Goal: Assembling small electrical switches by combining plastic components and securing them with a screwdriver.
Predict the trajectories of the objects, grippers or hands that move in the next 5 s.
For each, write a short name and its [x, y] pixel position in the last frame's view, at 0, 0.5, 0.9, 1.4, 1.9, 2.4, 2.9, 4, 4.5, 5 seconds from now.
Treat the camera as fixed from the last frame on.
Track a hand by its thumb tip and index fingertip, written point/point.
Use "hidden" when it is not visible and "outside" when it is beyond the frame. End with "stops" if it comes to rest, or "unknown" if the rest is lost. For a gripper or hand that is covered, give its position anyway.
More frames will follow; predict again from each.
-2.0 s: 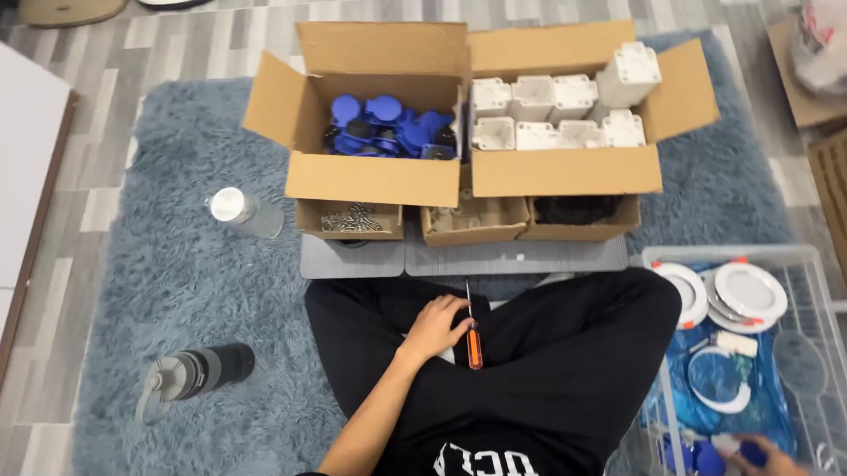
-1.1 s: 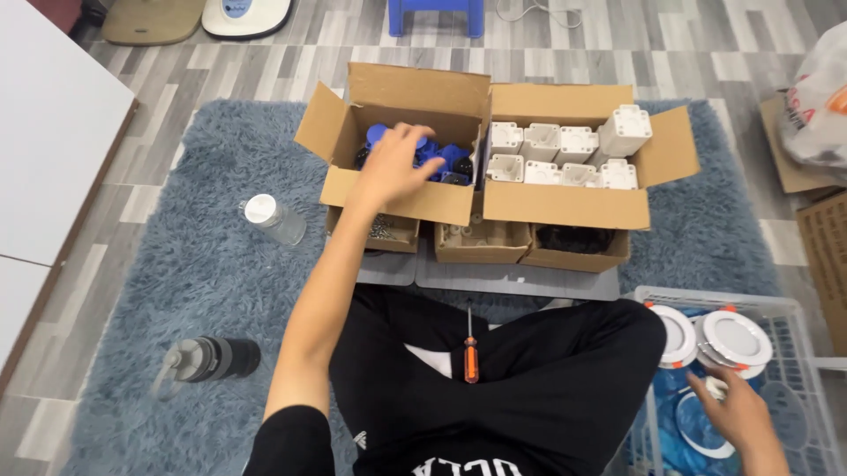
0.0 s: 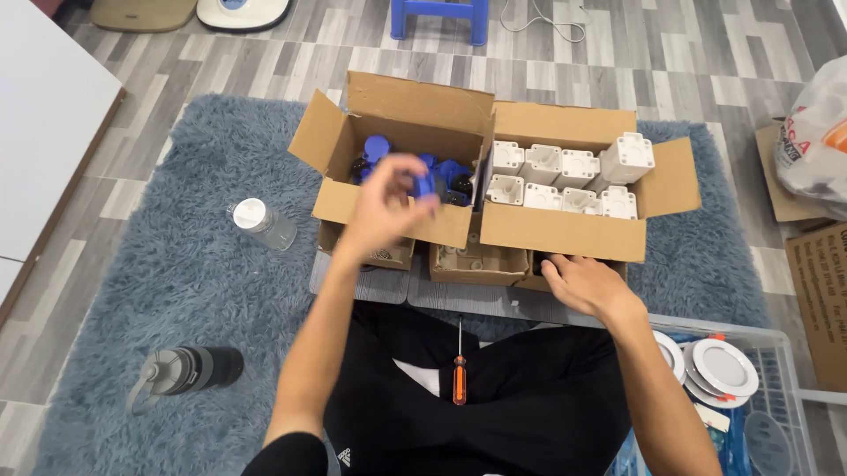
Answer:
blue and black flip-lid socket: [422, 188] [457, 324] [460, 317] [462, 316] [462, 301] [462, 301] [462, 301] [467, 310] stops
thin black gasket: hidden hidden hidden [569, 288] [486, 331] [470, 340] [468, 335] [468, 311] stops
left hand: [440, 206]/[423, 172] [467, 349]/[459, 306] [468, 333]/[469, 303] [470, 332]/[464, 301] [468, 342]/[455, 303] [457, 348]/[460, 340] [454, 331]/[458, 333] [455, 319]/[461, 320] [456, 320]/[457, 320] [458, 326]/[455, 319]
right hand: [543, 261]/[552, 265] [543, 261]/[558, 282] [551, 270]/[553, 263] [571, 289]/[572, 286] [501, 341]/[504, 328] [481, 357]/[483, 343] [480, 343]/[482, 340] [480, 320]/[476, 318] stops

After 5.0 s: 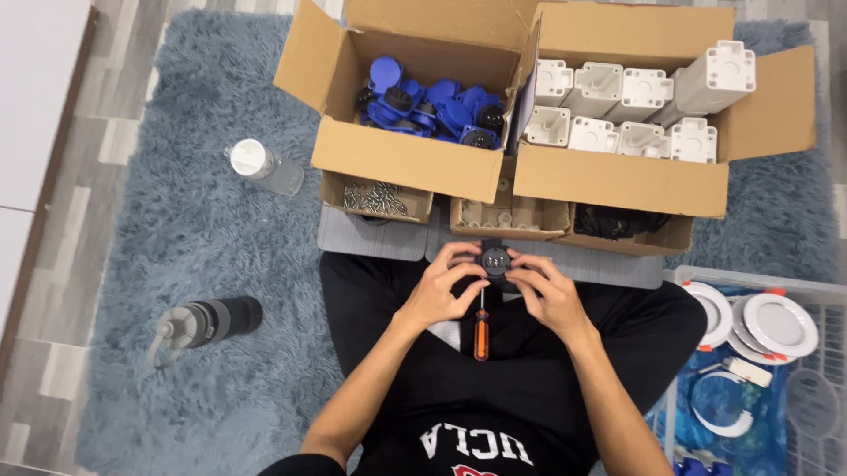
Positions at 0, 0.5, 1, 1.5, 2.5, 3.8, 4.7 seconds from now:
blue and black flip-lid socket: [495, 260] [492, 262] [489, 261] [491, 291] [495, 309] [497, 320] [454, 309]
thin black gasket: [495, 260] [492, 262] [490, 261] [492, 292] [496, 311] [497, 321] [455, 307]
white plastic housing: [717, 77] [717, 77] [717, 77] [717, 77] [717, 77] [717, 77] [722, 40]
left hand: [487, 280]/[484, 272] [491, 280]/[477, 244] [489, 279]/[478, 245] [483, 304]/[484, 281] [490, 321]/[479, 286] [480, 310]/[479, 309] [440, 312]/[435, 303]
right hand: [512, 274]/[506, 274] [507, 276]/[506, 273] [505, 277]/[506, 273] [508, 283]/[503, 279] [511, 297]/[512, 296] [508, 310]/[505, 303] [684, 43]/[762, 4]

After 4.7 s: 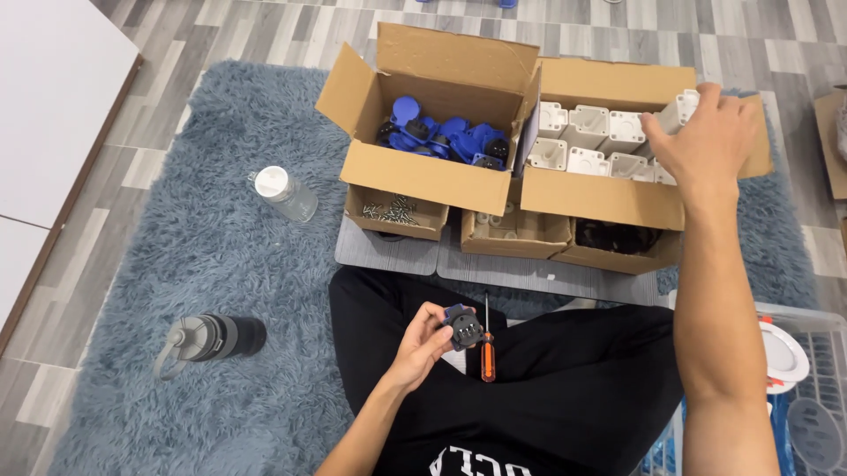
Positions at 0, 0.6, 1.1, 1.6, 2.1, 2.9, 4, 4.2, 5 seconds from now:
blue and black flip-lid socket: [463, 328] [453, 319] [485, 341] [496, 349] [497, 351] [488, 346] [457, 341] [456, 343] [452, 334]
white plastic housing: [679, 112] [662, 189] [514, 343] [513, 349] [509, 350] [496, 336] [471, 329] [469, 331] [466, 324]
left hand: [449, 331]/[445, 324] [447, 335]/[443, 305] [492, 370]/[489, 335] [500, 380]/[498, 344] [500, 383]/[498, 348] [498, 374]/[498, 316] [470, 346]/[473, 311] [469, 349]/[471, 313] [460, 337]/[467, 309]
right hand: [650, 114]/[705, 89] [652, 212]/[695, 158] [506, 369]/[499, 324] [498, 375]/[495, 325] [496, 375]/[492, 326] [493, 368]/[493, 325] [495, 225]/[503, 230] [495, 224]/[517, 249] [528, 296]/[530, 279]

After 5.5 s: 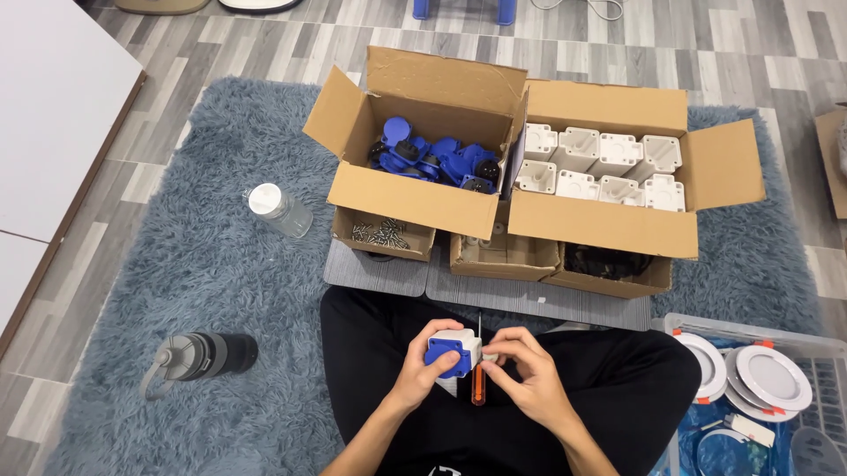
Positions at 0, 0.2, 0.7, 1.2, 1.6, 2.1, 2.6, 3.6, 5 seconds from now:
orange-handled screwdriver: [478, 376] [478, 376] [478, 376] [478, 376] [478, 376] hidden hidden [473, 377] [441, 265]
blue and black flip-lid socket: [447, 357] [448, 357] [450, 360] [454, 362] [459, 362] [489, 376] [493, 395] [483, 313] [478, 280]
white plastic housing: [461, 345] [460, 345] [461, 346] [464, 347] [467, 346] [485, 353] [495, 373] [487, 307] [473, 286]
small white threaded plug: [490, 354] [487, 353] [482, 354] [486, 356] [488, 356] hidden hidden [503, 300] hidden
left hand: [457, 357]/[460, 329] [457, 358]/[460, 328] [463, 362]/[463, 329] [466, 362]/[466, 329] [473, 365]/[470, 330] [507, 385]/[488, 332] [505, 401]/[509, 364] [500, 329]/[482, 288] [477, 338]/[475, 321]
right hand: [484, 369]/[481, 355] [485, 368]/[479, 351] [487, 367]/[481, 352] [487, 371]/[484, 355] [491, 367]/[487, 355] [509, 340]/[496, 352] [509, 338]/[486, 368] [477, 389]/[465, 379] [486, 282]/[528, 271]

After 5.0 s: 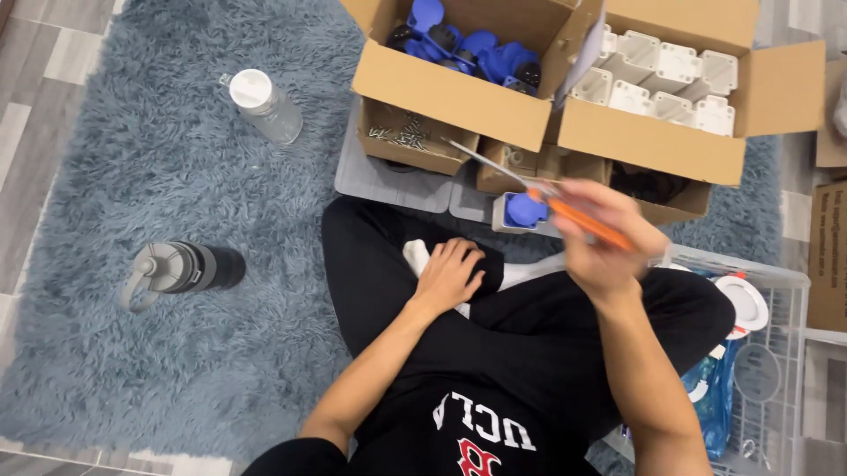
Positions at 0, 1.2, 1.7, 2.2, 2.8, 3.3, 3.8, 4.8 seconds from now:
orange-handled screwdriver: [549, 201] [577, 208] [606, 258] [611, 264] [599, 259] [600, 252] [716, 185] [633, 164]
small metal screw: hidden [447, 165] [474, 234] [477, 242] [471, 241] [464, 245] [552, 212] [550, 206]
left hand: [482, 273]/[482, 255] [456, 250]/[456, 225] [465, 250]/[472, 225] [468, 249]/[470, 240] [463, 245]/[468, 235] [466, 252]/[469, 241] [513, 250]/[508, 208] [515, 244]/[510, 211]
right hand: [552, 222]/[607, 215] [598, 226]/[639, 225] [635, 272]/[669, 260] [634, 276]/[666, 263] [623, 272]/[655, 259] [620, 262]/[658, 236] [726, 183]/[842, 136] [619, 171]/[676, 109]

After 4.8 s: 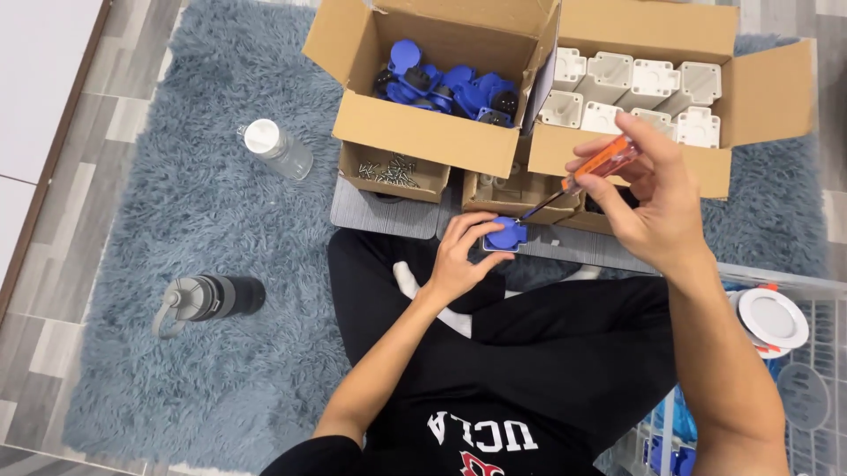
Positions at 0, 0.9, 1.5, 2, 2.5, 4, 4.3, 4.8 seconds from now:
orange-handled screwdriver: [576, 180] [561, 182] [563, 180] [563, 179] [563, 186] stops
right hand: [583, 183]/[617, 123] [544, 170]/[569, 125] [538, 183]/[558, 126] [540, 172]/[558, 115] [558, 195]/[568, 132] [550, 203]/[542, 135] [562, 208]/[546, 143] [531, 180]/[563, 145]

